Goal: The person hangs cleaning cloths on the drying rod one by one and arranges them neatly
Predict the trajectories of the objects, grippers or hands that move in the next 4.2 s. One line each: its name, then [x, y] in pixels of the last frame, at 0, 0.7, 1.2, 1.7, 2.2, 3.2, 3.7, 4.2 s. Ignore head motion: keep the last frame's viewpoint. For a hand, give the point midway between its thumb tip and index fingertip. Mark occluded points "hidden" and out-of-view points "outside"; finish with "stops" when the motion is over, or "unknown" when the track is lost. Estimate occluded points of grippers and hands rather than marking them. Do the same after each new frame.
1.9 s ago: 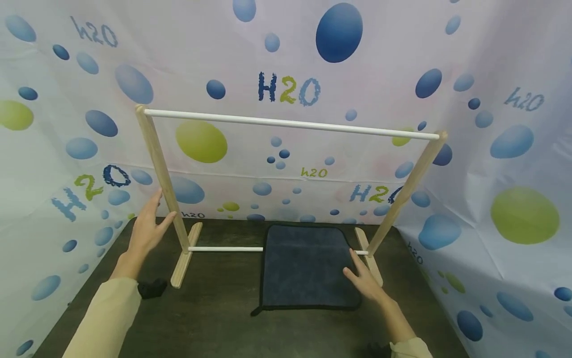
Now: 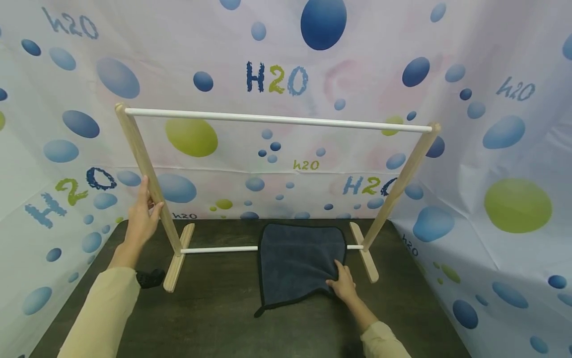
dark gray cleaning cloth: [301, 263] [299, 259] [298, 255] [303, 245] [310, 234] [310, 178] [295, 141] [296, 78]
right hand: [331, 272] [326, 258] [320, 239] [320, 218] [326, 200] [333, 125] [323, 70] outside

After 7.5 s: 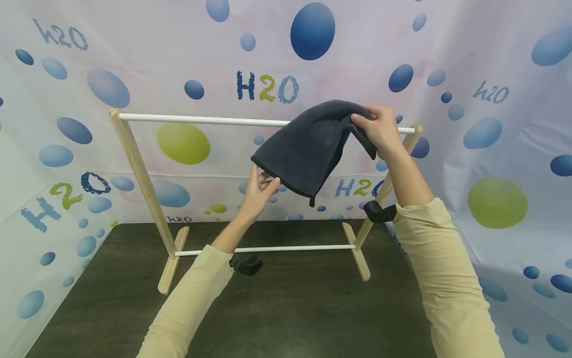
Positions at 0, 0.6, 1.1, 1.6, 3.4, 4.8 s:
dark gray cleaning cloth: [309, 146] [302, 126] [301, 134] [299, 142] [308, 145] [294, 146]
left hand: [270, 165] [256, 111] [243, 103] [239, 121] [241, 135] [229, 143]
right hand: [351, 113] [356, 111] [349, 117] [346, 132] unknown

